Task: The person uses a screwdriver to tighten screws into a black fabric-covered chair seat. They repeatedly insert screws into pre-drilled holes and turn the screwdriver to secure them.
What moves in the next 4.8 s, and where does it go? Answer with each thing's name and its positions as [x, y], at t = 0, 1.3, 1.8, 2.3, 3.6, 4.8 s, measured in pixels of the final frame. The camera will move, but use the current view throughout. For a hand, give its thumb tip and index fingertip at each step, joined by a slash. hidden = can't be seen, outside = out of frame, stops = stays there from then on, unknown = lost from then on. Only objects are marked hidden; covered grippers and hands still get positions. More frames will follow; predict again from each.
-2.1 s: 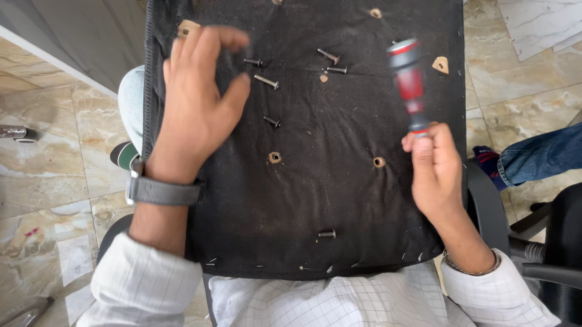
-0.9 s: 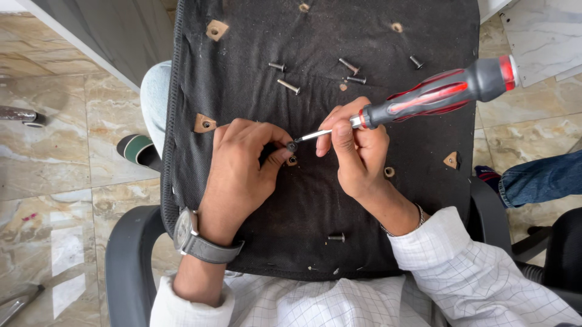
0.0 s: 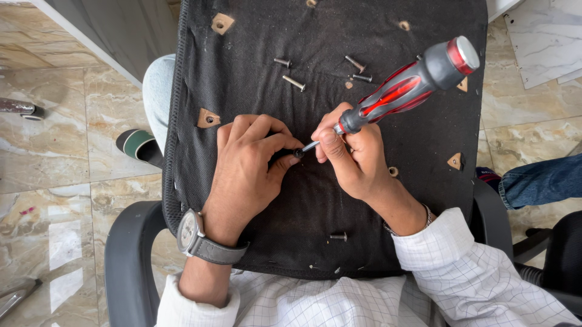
red and gray screwdriver: [387, 100] [348, 104] [330, 110] [337, 104] [339, 116] [328, 129]
right hand: [324, 131]/[318, 140] [297, 153]/[301, 139] [301, 149]/[299, 144] [299, 150]/[307, 142] [301, 155]/[305, 149] [303, 156]/[301, 148]

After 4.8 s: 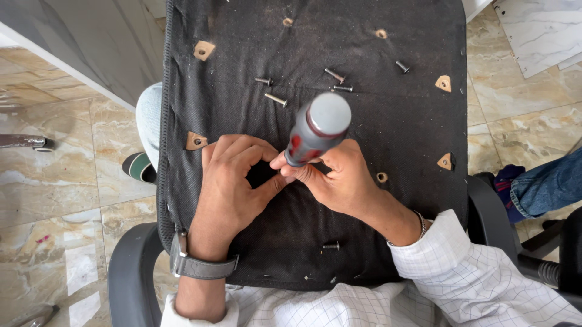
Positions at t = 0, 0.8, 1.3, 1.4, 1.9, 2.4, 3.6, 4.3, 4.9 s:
red and gray screwdriver: [307, 141] [317, 129] [299, 139] [306, 134] [294, 141] [305, 114] [297, 120] [316, 135] [308, 121]
right hand: [284, 169]/[284, 161] [284, 167]/[286, 162] [282, 169]/[287, 161] [282, 170]/[287, 161] [283, 171]/[286, 163] [290, 158]/[283, 155] [291, 159]/[283, 152] [285, 169]/[283, 163] [286, 167]/[282, 157]

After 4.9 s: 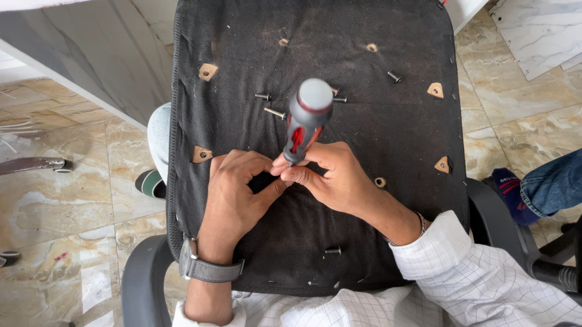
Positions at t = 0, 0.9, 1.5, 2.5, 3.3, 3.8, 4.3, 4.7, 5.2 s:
red and gray screwdriver: [303, 130] [300, 141] [313, 117] [306, 124] [306, 138] [304, 131] [301, 128] [314, 136] [323, 134]
left hand: [289, 182]/[278, 170] [288, 182]/[279, 172] [289, 182]/[277, 173] [290, 184]/[276, 175] [288, 183]/[279, 173] [290, 184]/[280, 174] [290, 184]/[281, 168] [289, 186]/[282, 170] [293, 187]/[278, 183]

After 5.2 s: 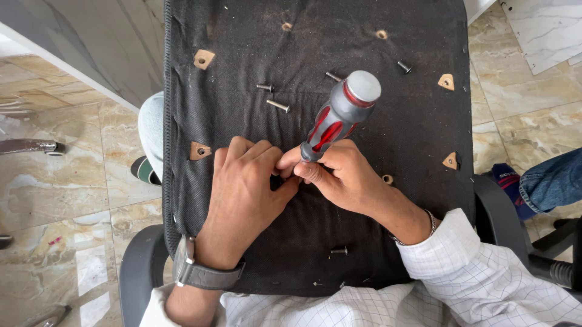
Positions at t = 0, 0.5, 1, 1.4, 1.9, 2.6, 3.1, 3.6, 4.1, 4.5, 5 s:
red and gray screwdriver: [329, 126] [337, 113] [359, 152] [373, 111] [342, 125] [320, 149] [308, 116] [310, 116] [297, 128] [312, 116] [306, 112]
left hand: [295, 181]/[279, 177] [295, 172]/[285, 165] [289, 167]/[283, 162] [299, 176]/[291, 165] [300, 178]/[293, 168] [293, 177]/[289, 167] [300, 176]/[285, 168] [298, 175]/[287, 166] [295, 175]/[285, 169] [298, 175]/[287, 165] [301, 174]/[283, 169]
right hand: [298, 169]/[282, 166] [292, 169]/[283, 170] [294, 175]/[282, 169] [314, 145]/[312, 150] [296, 165]/[298, 158] [288, 179]/[296, 169] [298, 157]/[286, 163] [293, 164]/[284, 155] [292, 167]/[286, 164] [296, 162]/[287, 152] [293, 158]/[288, 154]

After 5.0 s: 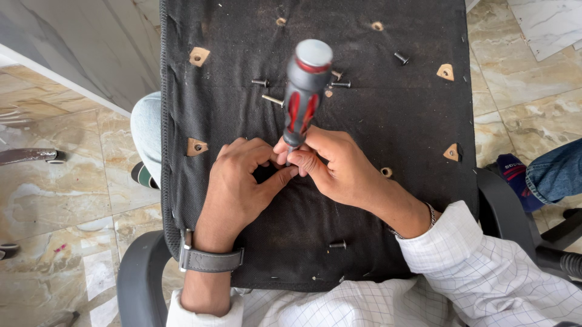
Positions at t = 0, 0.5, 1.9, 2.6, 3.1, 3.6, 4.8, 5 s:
red and gray screwdriver: [300, 109] [313, 116] [319, 117] [307, 108] [291, 109] [307, 107] [306, 123] [294, 126]
right hand: [288, 155]/[284, 152] [284, 162]/[280, 157] [283, 165]/[284, 160] [284, 165]/[284, 156] [284, 161]/[282, 155] [289, 156]/[290, 153] [284, 167]/[289, 157] [284, 166]/[281, 162]

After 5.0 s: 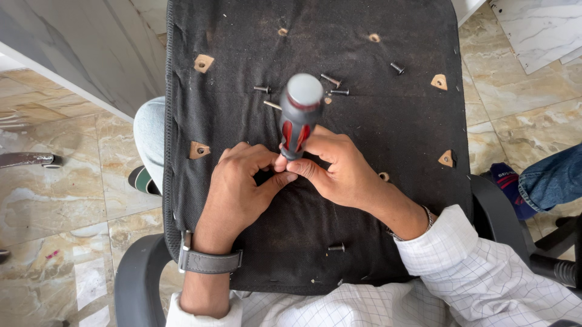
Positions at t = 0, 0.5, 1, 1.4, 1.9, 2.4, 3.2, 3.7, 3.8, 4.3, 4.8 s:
red and gray screwdriver: [296, 130] [293, 128] [276, 152] [298, 124] [383, 105] [363, 126] [240, 59] [210, 70] [213, 72] [213, 73] [170, 66]
long silver screw: [273, 104] [273, 104] [273, 104] [273, 104] [274, 115] [190, 134] [198, 143] [199, 145] [196, 146] [197, 145] [202, 146]
left hand: [295, 176]/[283, 169] [294, 178]/[280, 161] [282, 180]/[270, 169] [284, 182]/[276, 158] [279, 121]/[276, 109] [196, 143]/[190, 119] [205, 149]/[194, 142] [202, 149]/[193, 145] [201, 147]/[192, 145] [205, 146]/[192, 142] [209, 148]/[196, 147]
right hand: [285, 168]/[283, 165] [286, 164]/[283, 160] [280, 176]/[277, 170] [284, 163]/[286, 157] [318, 124]/[319, 119] [300, 140]/[304, 133] [204, 112]/[208, 107] [186, 121]/[192, 114] [187, 122]/[192, 117] [184, 130]/[196, 118] [176, 131]/[184, 128]

